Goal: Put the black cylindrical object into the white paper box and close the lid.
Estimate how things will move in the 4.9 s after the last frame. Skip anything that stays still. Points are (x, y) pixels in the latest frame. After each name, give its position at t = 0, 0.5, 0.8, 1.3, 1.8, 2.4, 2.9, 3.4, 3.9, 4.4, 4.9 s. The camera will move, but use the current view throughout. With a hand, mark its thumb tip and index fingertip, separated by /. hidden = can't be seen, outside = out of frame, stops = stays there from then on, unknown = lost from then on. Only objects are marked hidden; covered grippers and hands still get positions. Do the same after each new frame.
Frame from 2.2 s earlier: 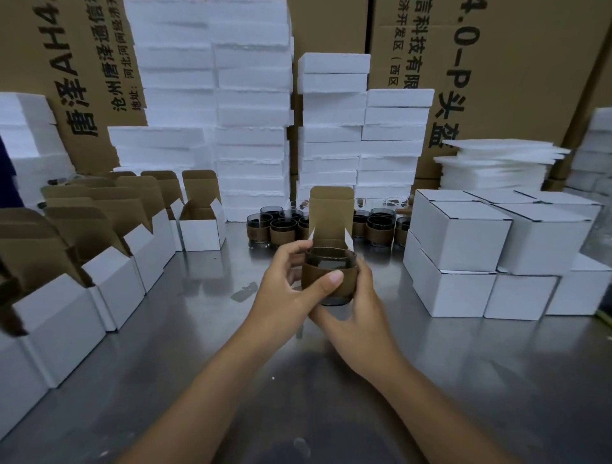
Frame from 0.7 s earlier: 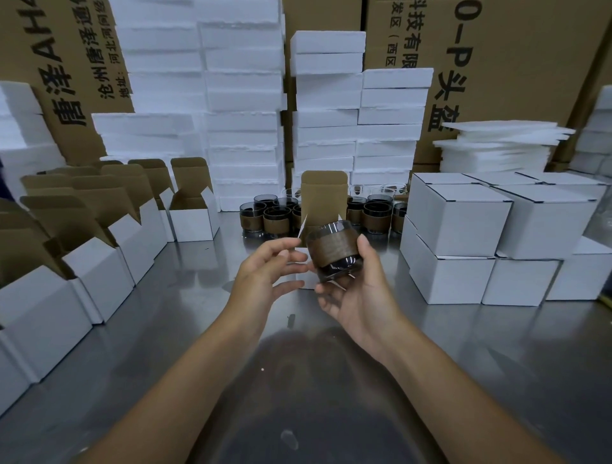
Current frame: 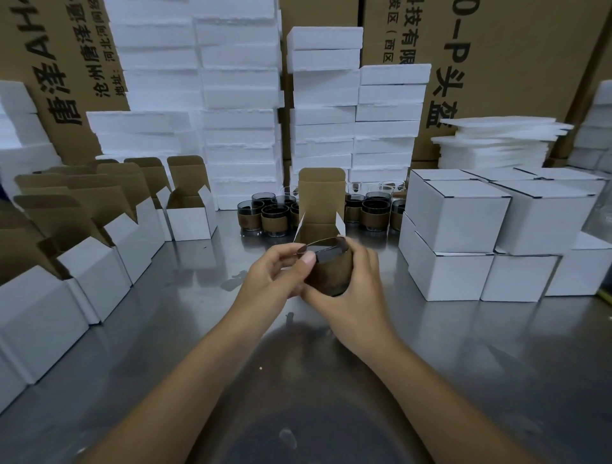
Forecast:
dark glass cup with brown sleeve: (327, 267) (323, 265) (325, 262) (329, 262) (336, 253) (331, 263) (329, 262) (331, 251) (338, 239) (349, 225) (347, 229)
white paper box: (320, 230) (320, 230) (320, 230) (320, 230) (320, 230) (320, 230) (320, 230) (320, 230) (315, 246) (337, 280) (342, 286)
left hand: (310, 254)/(310, 244) (328, 278)/(310, 243) (328, 279)/(312, 239) (332, 288)/(316, 245) (325, 264)/(320, 223) (326, 275)/(320, 231) (327, 276)/(320, 233) (309, 265)/(288, 224) (300, 277)/(307, 253) (323, 278)/(334, 270) (328, 278)/(334, 270)
right hand: (294, 282)/(330, 233) (301, 286)/(328, 231) (301, 284)/(328, 238) (306, 286)/(335, 238) (310, 267)/(349, 239) (346, 234)/(326, 255) (341, 238)/(327, 253) (304, 270)/(348, 230) (310, 261)/(360, 211) (326, 242)/(362, 207) (332, 238)/(373, 191)

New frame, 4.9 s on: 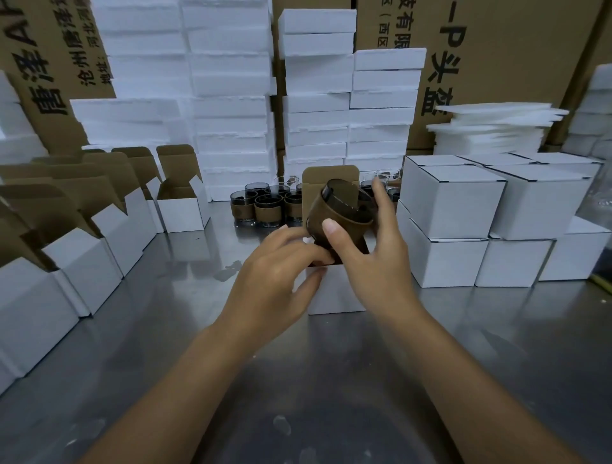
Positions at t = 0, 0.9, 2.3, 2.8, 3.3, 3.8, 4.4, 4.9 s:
dark glass cup with brown sleeve: (340, 215) (335, 217) (329, 259) hidden hidden hidden hidden hidden
white paper box: (334, 271) (328, 271) (328, 273) (330, 275) (328, 280) (319, 281) stops
left hand: (322, 266)/(327, 257) (300, 240)/(297, 223) (310, 241)/(319, 243) (317, 258)/(313, 225) (294, 246)/(317, 238) (310, 249)/(316, 245) (318, 279)/(313, 244) (309, 254)/(307, 231)
right hand: (325, 224)/(366, 176) (318, 233)/(341, 185) (342, 235)/(339, 226) (338, 242)/(339, 224) (341, 238)/(335, 246) (322, 244)/(319, 246) (314, 262)/(311, 246) (320, 243)/(314, 235)

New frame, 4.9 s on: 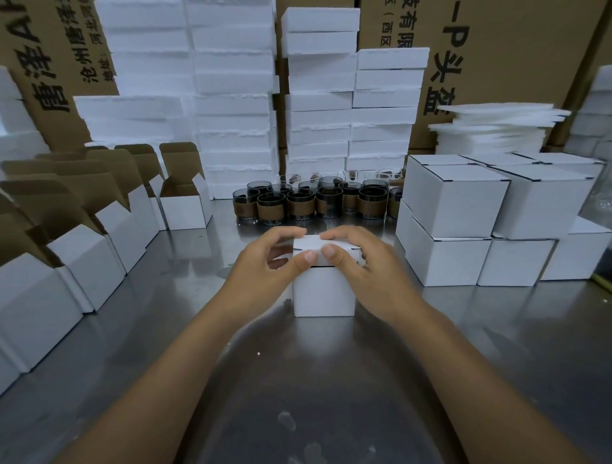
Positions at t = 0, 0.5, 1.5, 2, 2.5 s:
white paper box: (324, 276) (326, 275) (311, 264) (321, 259) (423, 201)
left hand: (313, 252)/(311, 229) (300, 241)/(311, 234) (293, 243)/(290, 221) (303, 251)/(297, 226) (284, 243)/(281, 232)
right hand: (325, 241)/(318, 233) (342, 225)/(314, 234) (310, 265)/(319, 239) (293, 274)/(325, 231) (397, 228)/(443, 157)

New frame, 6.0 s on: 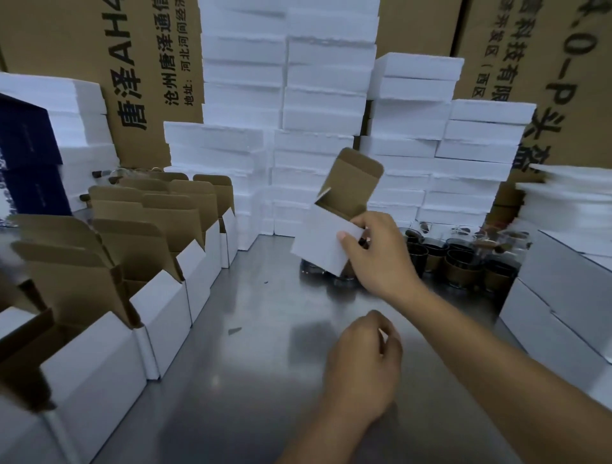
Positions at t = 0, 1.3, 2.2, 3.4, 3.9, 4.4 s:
dark glass cup with brown sleeve: (350, 262) (350, 262) (331, 290) (429, 338) (448, 324) (451, 334)

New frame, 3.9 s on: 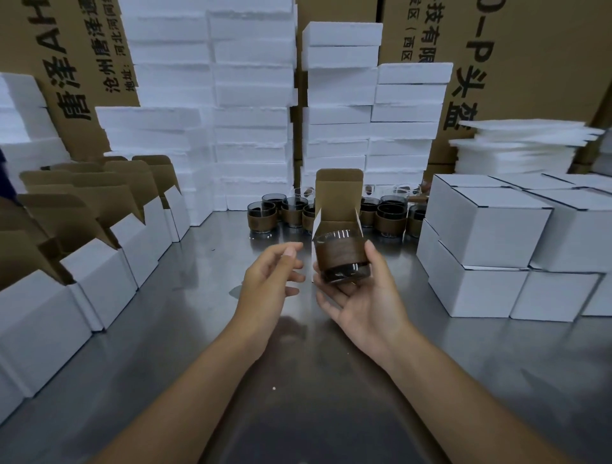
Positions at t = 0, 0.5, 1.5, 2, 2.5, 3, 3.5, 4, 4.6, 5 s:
dark glass cup with brown sleeve: (341, 255) (338, 260) (320, 265) (323, 266) (320, 262) (324, 266) (319, 264) (317, 257) (322, 260) (327, 262)
left hand: (290, 247)/(305, 243) (300, 251)/(311, 252) (308, 256)/(320, 254) (302, 257)/(323, 262) (311, 264)/(310, 249) (330, 282)/(318, 249) (332, 293)/(310, 246) (334, 282)/(307, 237) (297, 248)/(324, 264) (310, 256)/(323, 265)
right hand: (360, 241)/(322, 254) (352, 246)/(327, 252) (317, 271)/(321, 246) (314, 273)/(322, 248) (322, 262)/(320, 248) (329, 257)/(317, 247) (324, 278)/(317, 247) (325, 258)/(312, 248) (334, 247)/(316, 259) (343, 243)/(314, 269)

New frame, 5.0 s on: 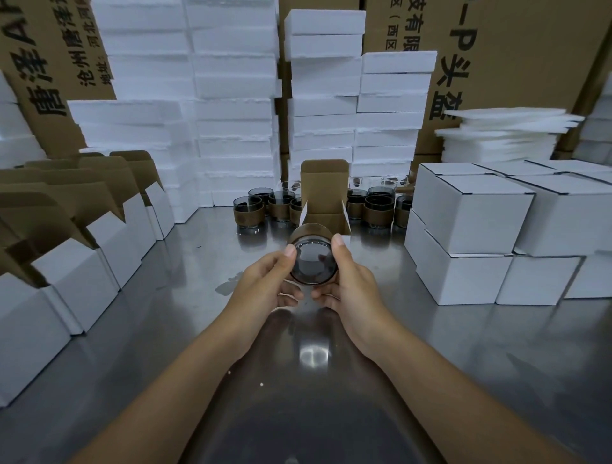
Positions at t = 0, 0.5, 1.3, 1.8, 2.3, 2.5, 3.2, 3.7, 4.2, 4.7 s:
white paper box: (324, 220) (324, 220) (324, 220) (346, 249) (347, 273) (341, 273) (342, 278) (342, 278) (338, 279) (339, 284)
dark glass cup with brown sleeve: (313, 255) (308, 241) (355, 238) (345, 228) (344, 230) (339, 230) (339, 262) (339, 262) hidden hidden
left hand: (295, 249)/(310, 258) (285, 251)/(299, 236) (308, 223)/(284, 195) (301, 239)/(308, 242) (317, 244)/(312, 261) (311, 248)/(313, 262) (312, 254)/(308, 267) (309, 240)/(327, 239) (314, 254)/(311, 225) (288, 234)/(314, 246)
right hand: (329, 235)/(300, 262) (314, 246)/(311, 229) (322, 246)/(363, 212) (313, 247)/(351, 200) (315, 243)/(357, 188) (312, 249)/(336, 207) (322, 254)/(327, 266) (362, 236)/(373, 221) (349, 249)/(353, 215) (362, 239)/(350, 244)

